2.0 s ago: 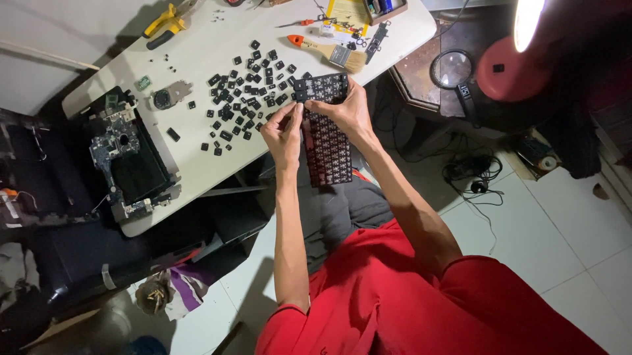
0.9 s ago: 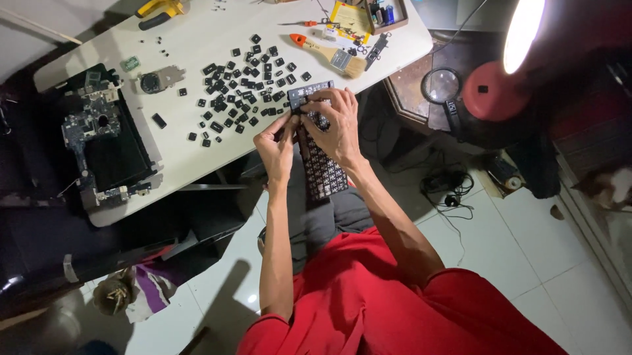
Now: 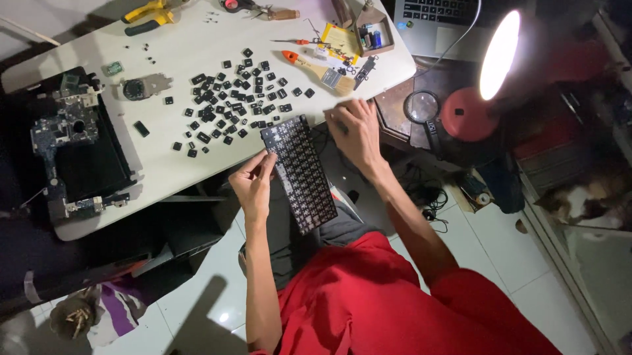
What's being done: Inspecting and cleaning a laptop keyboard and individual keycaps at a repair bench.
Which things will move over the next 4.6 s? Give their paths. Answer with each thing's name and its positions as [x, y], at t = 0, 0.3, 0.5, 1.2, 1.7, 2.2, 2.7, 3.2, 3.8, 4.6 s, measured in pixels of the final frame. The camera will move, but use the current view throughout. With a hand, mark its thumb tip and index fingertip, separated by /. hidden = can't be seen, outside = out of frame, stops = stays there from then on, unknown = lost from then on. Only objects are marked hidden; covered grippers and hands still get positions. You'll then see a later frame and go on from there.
black laptop keyboard: [299, 175] [310, 166] [328, 162] [316, 135] [321, 138] [320, 140] [319, 133] [323, 131] [312, 134] [312, 132]
black magnifying glass: [425, 114] [425, 114] [425, 114] [427, 120] [429, 119] [438, 126] [384, 109] [340, 122] [341, 116] [341, 116]
left hand: [274, 157]/[267, 151] [286, 151]/[278, 144] [309, 138]/[311, 138] [289, 111]/[307, 81] [283, 90]/[347, 100] [277, 85]/[344, 92] [283, 87]/[339, 90] [284, 92]/[328, 80] [265, 124]/[300, 114] [257, 127]/[293, 117]
right hand: [325, 117]/[325, 116] [323, 159]/[320, 149] [339, 150]/[335, 141] [415, 131]/[428, 119] [426, 129]/[434, 116] [430, 136]/[440, 128] [381, 129]/[397, 112] [346, 142]/[353, 125] stops

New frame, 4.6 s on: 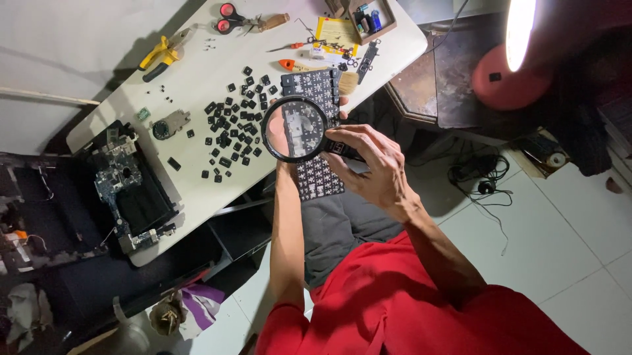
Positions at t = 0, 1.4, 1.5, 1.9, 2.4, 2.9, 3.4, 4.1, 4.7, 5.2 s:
black laptop keyboard: [314, 134] [314, 134] [314, 135] [313, 136] hidden hidden hidden [289, 135] [267, 145] [264, 142]
black magnifying glass: [307, 133] [307, 133] [307, 133] [307, 134] [307, 135] [305, 137] [306, 138] [431, 91] [439, 88] [438, 88]
right hand: [327, 149]/[327, 133] [327, 149]/[326, 132] [327, 149]/[326, 132] [326, 151]/[326, 134] [326, 150]/[326, 136] [325, 151]/[324, 137] [325, 152]/[325, 138] [428, 110]/[440, 98] [437, 101]/[449, 87] [323, 132]/[311, 102]

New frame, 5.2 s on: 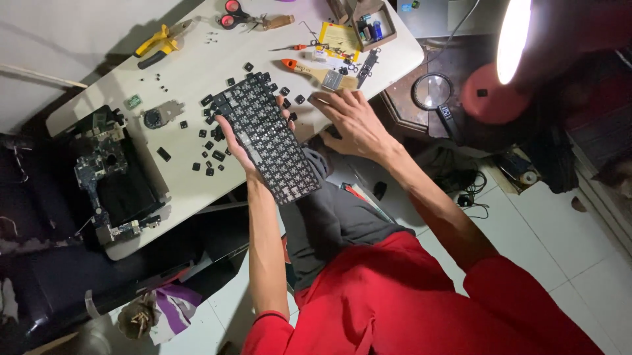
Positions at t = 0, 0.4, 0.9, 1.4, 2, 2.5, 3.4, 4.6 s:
black laptop keyboard: [268, 138] [266, 138] [270, 137] [273, 140] [284, 148] [306, 156] [321, 160] [327, 163]
small black keycap: [312, 100] [320, 102] [329, 105] [328, 107] [332, 115] [333, 124] [331, 129] [336, 126]
left hand: [219, 116]/[263, 96] [217, 114]/[264, 96] [224, 112]/[266, 94] [233, 111]/[274, 98] [241, 116]/[293, 108] [268, 128]/[274, 114] [280, 132]/[303, 124] [299, 128]/[296, 119]
right hand: [324, 134]/[315, 103] [320, 128]/[319, 125] [333, 108]/[333, 95] [331, 112]/[332, 98] [332, 117]/[333, 106] [336, 124]/[336, 115] [329, 133]/[327, 122] [338, 130]/[336, 123]

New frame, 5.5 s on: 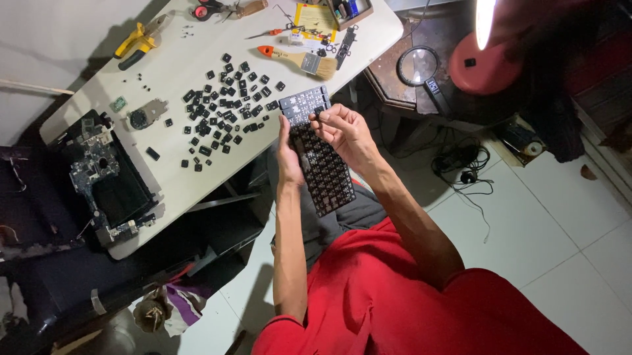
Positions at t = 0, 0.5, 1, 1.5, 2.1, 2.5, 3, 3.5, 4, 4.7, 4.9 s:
black laptop keyboard: [318, 152] [323, 158] [323, 162] [324, 165] [327, 160] [330, 151] [331, 150] stops
small black keycap: [314, 117] [302, 126] [300, 127] hidden hidden hidden hidden hidden hidden hidden hidden
left hand: [285, 112]/[287, 108] [283, 121]/[303, 115] [289, 123]/[300, 118] [286, 121]/[296, 115] [300, 120]/[298, 112] [306, 122]/[304, 110] [304, 116]/[309, 106] [306, 118]/[313, 122] [306, 119]/[308, 119] [309, 118]/[305, 115] [310, 117]/[303, 114]
right hand: [323, 114]/[324, 115] [310, 126]/[306, 127] [310, 128]/[306, 133] [309, 130]/[305, 132] [320, 120]/[322, 107] [315, 124]/[338, 91] [306, 127]/[329, 116] [308, 125]/[331, 111] [308, 124]/[329, 107] [305, 123]/[330, 112] [306, 124]/[330, 114]

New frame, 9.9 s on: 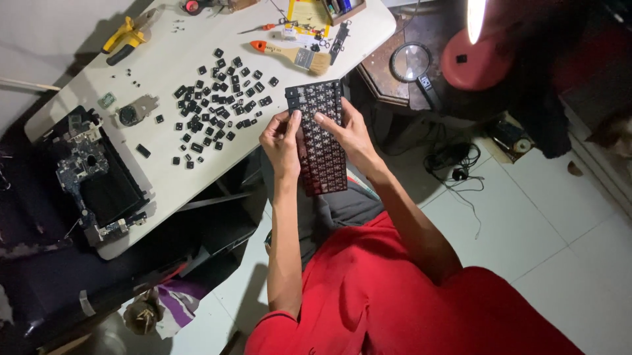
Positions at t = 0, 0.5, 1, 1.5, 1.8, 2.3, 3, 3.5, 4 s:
black laptop keyboard: [318, 138] [326, 130] [326, 130] [324, 134] [322, 134] [323, 134] [329, 132] [328, 134] [329, 142]
right hand: [307, 117]/[317, 107] [317, 116]/[326, 102] [314, 119]/[324, 105] [309, 124]/[325, 103] [309, 125]/[320, 105] [310, 123]/[321, 107] [316, 124]/[323, 106] [315, 126]/[324, 114] [312, 133]/[327, 106]

